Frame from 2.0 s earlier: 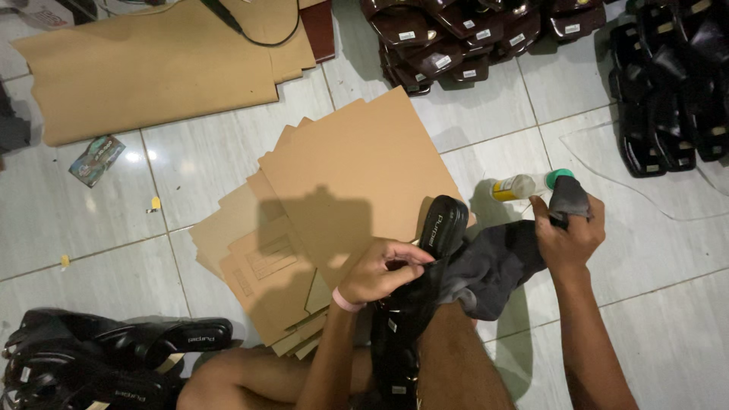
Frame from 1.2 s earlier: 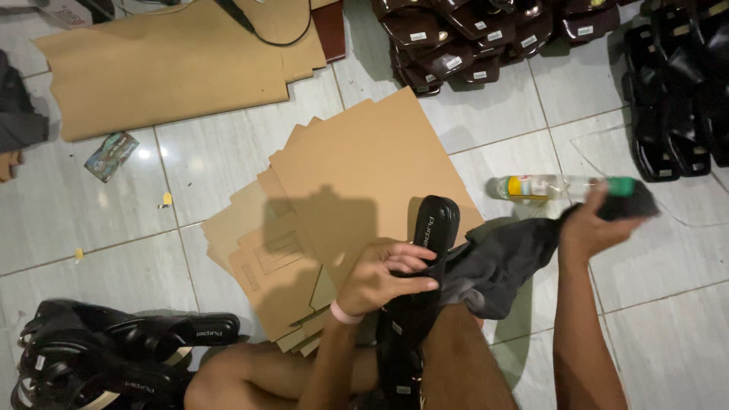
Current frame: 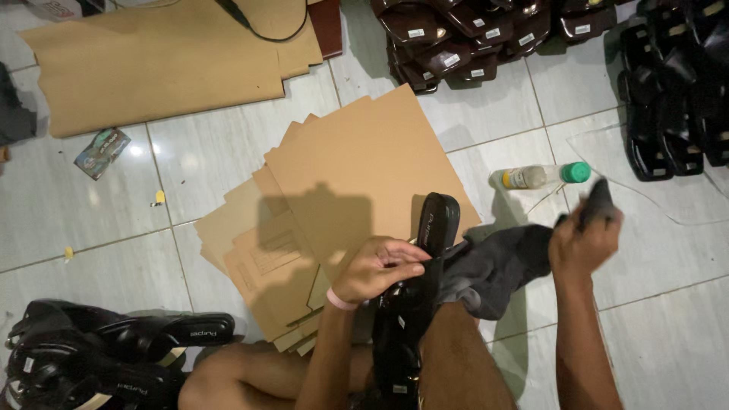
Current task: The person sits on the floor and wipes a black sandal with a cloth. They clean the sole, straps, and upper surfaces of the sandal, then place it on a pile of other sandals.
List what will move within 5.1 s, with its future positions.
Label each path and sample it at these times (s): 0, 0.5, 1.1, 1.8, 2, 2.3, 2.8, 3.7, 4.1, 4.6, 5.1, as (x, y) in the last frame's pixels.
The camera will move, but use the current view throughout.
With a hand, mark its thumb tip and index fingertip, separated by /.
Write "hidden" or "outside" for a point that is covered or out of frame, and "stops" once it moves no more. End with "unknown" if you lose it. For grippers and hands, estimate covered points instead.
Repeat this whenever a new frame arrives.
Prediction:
black sandal with gold toe ring: (421, 269) (426, 269) (425, 270) (424, 270) (426, 268) (427, 270) (430, 269) (410, 236) (407, 228) (388, 221) (388, 221)
dark gray cloth: (509, 257) (471, 275) (464, 279) (469, 277) (459, 278) (459, 279) (461, 281) (431, 259) (439, 280) (434, 270) (440, 266)
left hand: (419, 270)/(425, 259) (416, 265)/(430, 254) (415, 266)/(431, 253) (414, 263)/(430, 253) (415, 264)/(433, 253) (415, 260)/(433, 253) (420, 274)/(434, 253) (328, 263)/(390, 233) (311, 268)/(382, 222) (324, 283)/(361, 227) (324, 281)/(364, 222)
right hand: (579, 206)/(586, 199) (484, 288)/(490, 286) (473, 303)/(475, 301) (480, 283)/(479, 273) (473, 293)/(474, 290) (468, 296)/(473, 290) (477, 299)/(479, 297) (420, 261)/(433, 255) (447, 301)/(461, 294) (434, 278)/(446, 271) (443, 249)/(455, 244)

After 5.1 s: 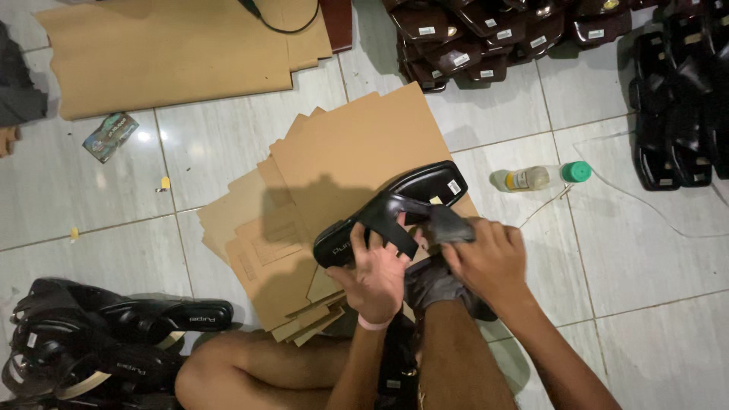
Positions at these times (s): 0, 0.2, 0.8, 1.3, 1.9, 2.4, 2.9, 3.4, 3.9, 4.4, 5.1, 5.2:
black sandal with gold toe ring: (392, 214) (390, 212) (392, 213) (388, 209) (397, 205) (403, 190) (420, 187) (434, 189) (450, 214) (444, 216) (444, 208) (446, 210)
dark gray cloth: (442, 262) (441, 260) (451, 269) (417, 258) (441, 268) (444, 249) (421, 236) (422, 226) (485, 267) (460, 258) (465, 268) (462, 267)
left hand: (326, 271)/(367, 215) (326, 271)/(363, 216) (325, 269)/(364, 214) (310, 263)/(356, 212) (400, 248)/(388, 219) (393, 214)/(384, 200) (411, 238)/(394, 197) (420, 240)/(392, 202) (413, 254)/(426, 231) (430, 299)/(404, 237) (435, 287)/(399, 237) (436, 286)/(402, 237)
right hand: (445, 244)/(458, 240) (445, 239)/(455, 229) (461, 238)/(473, 238) (405, 256)/(421, 253) (433, 271)/(440, 258) (434, 239)/(439, 230) (414, 238)/(423, 231) (421, 241)/(434, 236) (528, 264)/(513, 259) (466, 279)/(470, 276) (482, 279)/(479, 271) (479, 284)/(478, 280)

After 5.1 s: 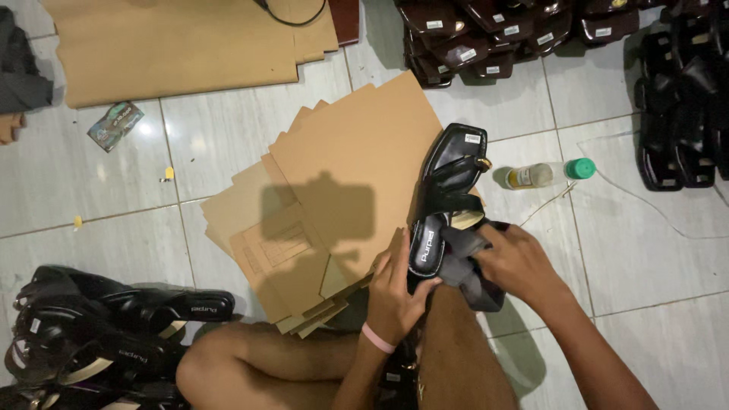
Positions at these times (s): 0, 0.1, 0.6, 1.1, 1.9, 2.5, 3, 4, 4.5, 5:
black sandal with gold toe ring: (447, 202) (449, 204) (447, 203) (451, 201) (450, 201) (448, 202) (455, 207) (450, 203) (211, 342) outside
dark gray cloth: (467, 262) (464, 262) (465, 261) (461, 260) (469, 255) (463, 255) (483, 261) (479, 269) (423, 264) (403, 295)
left hand: (437, 280)/(401, 231) (439, 279)/(405, 231) (436, 278)/(403, 232) (424, 281)/(400, 229) (441, 280)/(397, 227) (441, 279)/(398, 230) (418, 283)/(438, 255) (450, 251)/(445, 227) (260, 381)/(227, 376) (229, 407)/outside
right hand: (484, 274)/(481, 266) (481, 279)/(480, 274) (481, 275)/(480, 267) (472, 296)/(456, 284) (458, 267)/(461, 260) (458, 259)/(463, 255) (501, 231)/(499, 223) (495, 232)/(495, 228) (348, 297)/(343, 287) (270, 385)/(267, 372)

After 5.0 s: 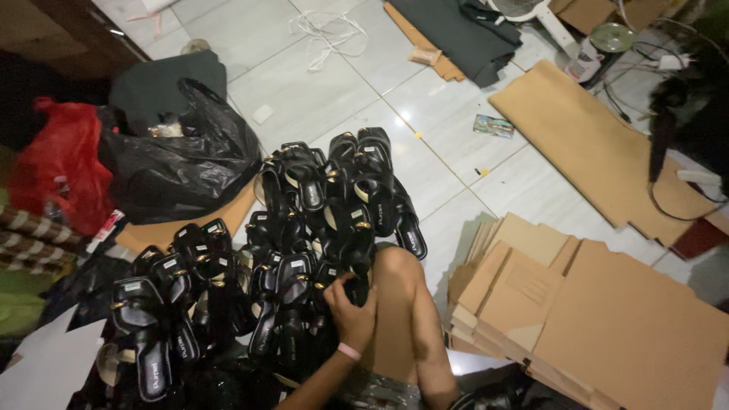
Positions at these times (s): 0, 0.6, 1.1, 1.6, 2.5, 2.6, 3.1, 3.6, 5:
black sandal with gold toe ring: (484, 399) (484, 399) outside (557, 305) (615, 326) (614, 324) (630, 354) (618, 354) (581, 363)
dark gray cloth: (547, 399) outside outside outside outside outside outside (625, 395) outside
left hand: (374, 288)/(351, 275) (432, 328)/(418, 287) outside/(423, 379) (535, 268)/(530, 263) (593, 324)/(598, 287) (587, 309)/(598, 291) (605, 332)/(636, 346) (615, 341)/(649, 365) (549, 340)/(577, 357)
right hand: (384, 309)/(385, 301) outside outside outside outside outside outside (610, 399)/(617, 407) outside

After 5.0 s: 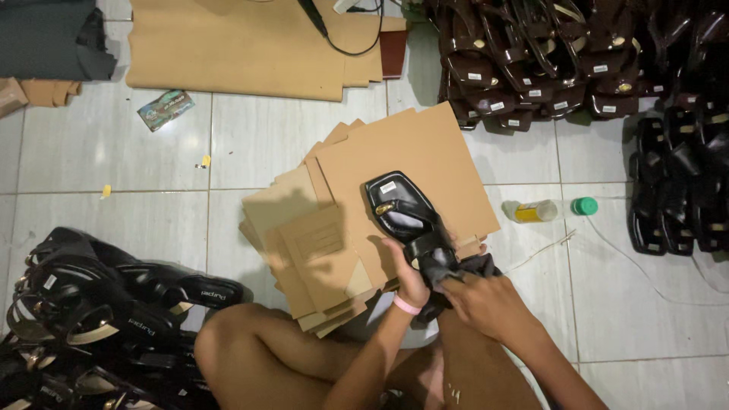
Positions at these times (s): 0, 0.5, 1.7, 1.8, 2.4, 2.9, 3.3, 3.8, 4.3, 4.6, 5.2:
black sandal with gold toe ring: (415, 237) (418, 234) (430, 255) (433, 256) (439, 261) (435, 256) (434, 256) (436, 260) (452, 259) (454, 256) (440, 245)
dark gray cloth: (458, 273) (461, 279) (477, 273) (473, 271) (472, 268) (471, 280) (468, 268) (464, 274) (496, 277) (487, 269) (485, 284)
left hand: (385, 243)/(413, 229) (380, 237)/(441, 234) (384, 232)/(447, 265) (387, 230)/(450, 267) (402, 238)/(445, 279) (386, 227)/(449, 266) (386, 224)/(451, 254) (390, 227)/(451, 255) (441, 251)/(458, 229) (470, 293)/(434, 228) (463, 285)/(425, 224)
right hand: (449, 291)/(442, 274) (463, 305)/(461, 299) (460, 264)/(478, 261) (454, 253)/(472, 248) (462, 275)/(484, 273) (464, 309)/(482, 302) (465, 283)/(480, 281) (457, 289)/(480, 292) (467, 296)/(495, 284) (473, 281)/(481, 270) (486, 303)/(503, 307)

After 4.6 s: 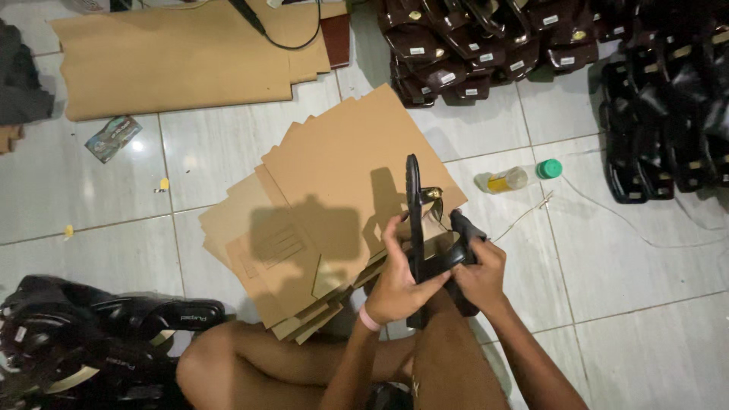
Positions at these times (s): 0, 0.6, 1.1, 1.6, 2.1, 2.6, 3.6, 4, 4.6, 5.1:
black sandal with gold toe ring: (424, 239) (405, 231) (419, 234) (405, 246) (422, 247) (432, 257) (432, 253) (429, 253) (425, 259) (419, 258)
dark gray cloth: (466, 245) (462, 262) (459, 269) (453, 272) (424, 285) (457, 301) (486, 294) (460, 282) (459, 279) (452, 281)
left hand: (444, 274)/(400, 214) (434, 267)/(386, 212) (425, 279)/(400, 218) (407, 285)/(397, 242) (390, 297)/(417, 266) (406, 287)/(426, 271) (441, 297)/(440, 265) (423, 291)/(430, 260) (417, 272)/(430, 261) (416, 269)/(429, 265)
right hand: (454, 258)/(460, 247) (466, 280)/(482, 282) (458, 278)/(482, 287) (441, 293)/(462, 288) (424, 309)/(456, 300) (448, 322)/(480, 310) (482, 290)/(497, 301) (472, 306)/(482, 300) (450, 296)/(478, 290) (456, 298)/(475, 294)

